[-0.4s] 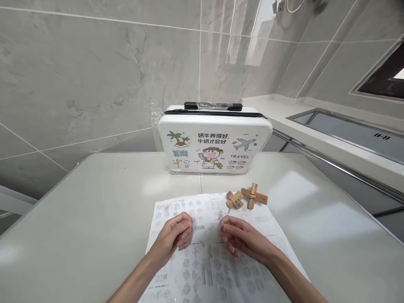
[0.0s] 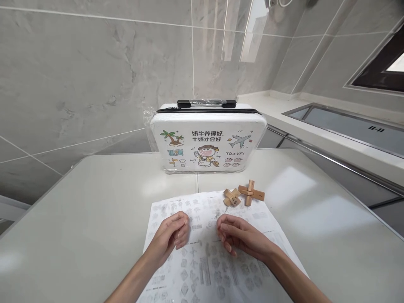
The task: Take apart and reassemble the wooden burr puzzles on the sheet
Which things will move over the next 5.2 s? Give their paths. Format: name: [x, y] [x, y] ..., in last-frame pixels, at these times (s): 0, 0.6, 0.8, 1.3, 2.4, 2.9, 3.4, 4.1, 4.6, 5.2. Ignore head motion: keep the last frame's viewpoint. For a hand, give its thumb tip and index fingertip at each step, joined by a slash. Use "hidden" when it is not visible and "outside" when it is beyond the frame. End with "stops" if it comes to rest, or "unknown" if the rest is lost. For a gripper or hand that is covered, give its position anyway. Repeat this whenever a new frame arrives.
dark wooden C-notched slat marked 1: [249, 193] [249, 193] [249, 193] [249, 193] [249, 193] [250, 188] [249, 186] [249, 188] [249, 188] [206, 248]
dark wooden C-notched slat marked 3: [254, 194] [254, 194] [254, 194] [254, 194] [254, 194] [253, 192] [252, 187] [252, 188] [253, 190] [209, 243]
dark wooden slat with oval slot: [249, 192] [249, 192] [249, 192] [249, 192] [249, 192] [248, 192] [249, 187] [249, 186] [248, 190] [205, 240]
left hand: [187, 217]/[181, 232] [181, 210]/[176, 227] [177, 208]/[173, 222] [173, 207]/[169, 219] [175, 208]/[169, 219] [176, 208]/[171, 220] [177, 209]/[173, 219] [177, 209]/[174, 217] [180, 210]/[180, 222] [211, 281]/[205, 218]
right hand: [219, 225]/[221, 231] [221, 224]/[222, 230] [221, 223]/[222, 230] [221, 223]/[221, 231] [248, 192]/[244, 206] [246, 188]/[243, 201] [254, 188]/[254, 202] [260, 191]/[267, 191] [241, 199]/[240, 216] [210, 254]/[213, 267]

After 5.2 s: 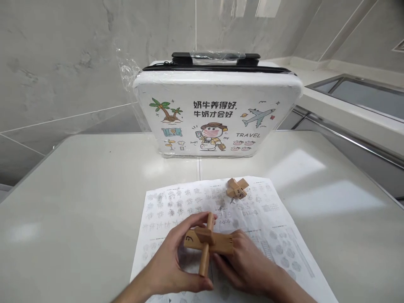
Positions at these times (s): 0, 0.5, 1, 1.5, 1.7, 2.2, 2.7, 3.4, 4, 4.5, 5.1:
dark wooden C-notched slat marked 1: [206, 246] [206, 234] [206, 232] [208, 242] [206, 242] [205, 242] [186, 225] [168, 202] stops
dark wooden C-notched slat marked 3: [210, 241] [204, 231] [203, 232] [200, 235] [199, 236] [196, 239] [207, 239] [204, 223] [201, 232] [206, 248] [204, 236]
dark wooden slat with oval slot: [205, 237] [209, 234] [210, 235] [209, 226] [206, 228] [207, 231] [202, 238] [212, 223] [209, 232] [216, 254] [225, 251]
left hand: [213, 293]/[206, 213] [213, 261]/[204, 207] [215, 261]/[206, 207] [215, 284]/[198, 204] [212, 272]/[195, 201] [211, 275]/[195, 205] [190, 248]/[176, 197] [171, 213]/[167, 187] [193, 229]/[190, 237] [199, 235]/[197, 252] [195, 227]/[195, 242]
right hand: [211, 254]/[214, 267] [217, 226]/[212, 225] [215, 228]/[212, 228] [219, 235]/[219, 233] [219, 236]/[217, 235] [217, 243]/[214, 239] [216, 244]/[214, 242] [223, 225]/[223, 227] [220, 234]/[220, 235] [232, 279]/[213, 240] [230, 253]/[225, 238]

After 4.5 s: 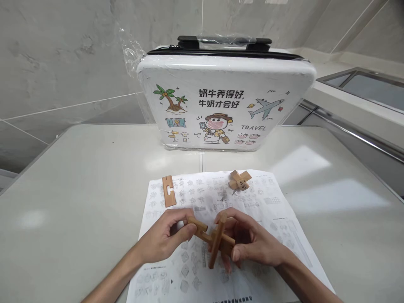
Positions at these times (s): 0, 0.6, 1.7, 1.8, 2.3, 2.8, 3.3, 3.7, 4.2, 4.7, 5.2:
dark wooden C-notched slat marked 3: [207, 235] [206, 224] [206, 227] [206, 227] [207, 228] [200, 222] [198, 224] [208, 222] [211, 222] [218, 233] [197, 207]
dark wooden slat with oval slot: [217, 241] [226, 237] [225, 244] [225, 244] [228, 244] [244, 236] [218, 214] [221, 216] [226, 217] [229, 229] [207, 200]
left hand: [200, 223]/[197, 240] [196, 215]/[196, 230] [195, 216]/[198, 230] [196, 217]/[199, 232] [197, 218]/[198, 233] [185, 211]/[189, 225] [193, 198]/[192, 213] [203, 194]/[199, 202] [211, 193]/[201, 199] [224, 241]/[227, 197] [208, 208]/[208, 178]
right hand: [233, 265]/[214, 228] [231, 240]/[226, 227] [231, 244]/[226, 232] [232, 245]/[227, 233] [231, 241]/[231, 231] [242, 225]/[230, 224] [220, 213]/[218, 199] [220, 211]/[218, 202] [224, 210]/[219, 198] stops

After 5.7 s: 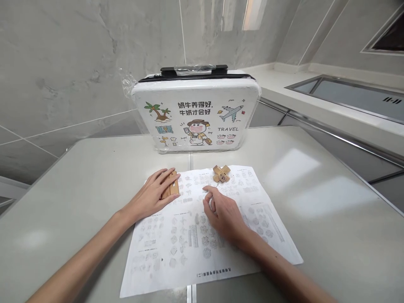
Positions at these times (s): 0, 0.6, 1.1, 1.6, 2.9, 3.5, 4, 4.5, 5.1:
pale wooden notched block: [221, 174] [221, 174] [214, 179] [191, 209] [193, 213] [190, 213] [190, 215] [189, 218] [191, 212]
pale wooden notched block: [222, 174] [222, 174] [213, 179] [192, 210] [191, 214] [189, 212] [188, 214] [184, 208] [185, 206]
pale wooden notched block: [222, 175] [222, 175] [214, 180] [195, 211] [195, 212] [194, 212] [194, 213] [194, 221] [197, 209]
left hand: [178, 195]/[181, 175] [183, 199]/[186, 180] [191, 204]/[195, 194] [196, 228]/[197, 194] [195, 231]/[192, 199] [196, 226]/[189, 196] [195, 226]/[188, 196] [194, 226]/[188, 198] [194, 218]/[192, 198]
right hand: [207, 201]/[202, 192] [215, 186]/[223, 177] [218, 182]/[215, 184] [199, 205]/[199, 205] [199, 212]/[196, 207] [202, 211]/[194, 207] [203, 210]/[194, 206] [205, 212]/[193, 207] [204, 205]/[197, 203]

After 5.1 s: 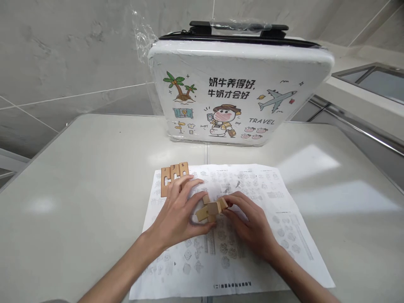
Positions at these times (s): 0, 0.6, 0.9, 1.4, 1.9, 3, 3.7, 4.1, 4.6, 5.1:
pale wooden notched block: [207, 211] [208, 197] [197, 190] [195, 204] [201, 208] hidden [159, 226] [154, 220] [150, 223] [150, 223]
pale wooden notched block: [209, 210] [211, 212] [211, 212] [211, 212] [214, 213] [206, 209] [168, 225] [162, 220] stops
pale wooden notched block: [214, 209] [213, 205] [219, 194] [222, 201] [218, 205] [217, 201] [177, 220] [171, 216] stops
left hand: [211, 218]/[211, 196] [204, 205]/[204, 203] [196, 200]/[193, 204] [195, 212]/[192, 215] [204, 222]/[194, 227] [223, 223]/[211, 184] [186, 232]/[174, 207] [180, 228]/[167, 203] [142, 200]/[143, 196] [143, 180]/[143, 186]
right hand: [226, 207]/[219, 204] [224, 211]/[218, 207] [227, 207]/[226, 206] [228, 211]/[234, 218] [224, 217]/[228, 223] [261, 248]/[256, 248] stops

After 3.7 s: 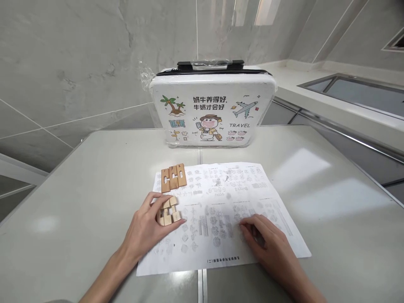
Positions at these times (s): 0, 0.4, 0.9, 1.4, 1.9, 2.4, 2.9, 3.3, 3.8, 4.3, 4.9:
left hand: [183, 218]/[172, 199] [178, 216]/[167, 198] [146, 192]/[147, 192] [147, 178]/[147, 184] [145, 181]/[147, 187] [145, 183]/[147, 189] [148, 184]/[150, 190] [149, 183]/[150, 190] [174, 182]/[171, 167] [182, 190]/[180, 164] [182, 189]/[179, 163]

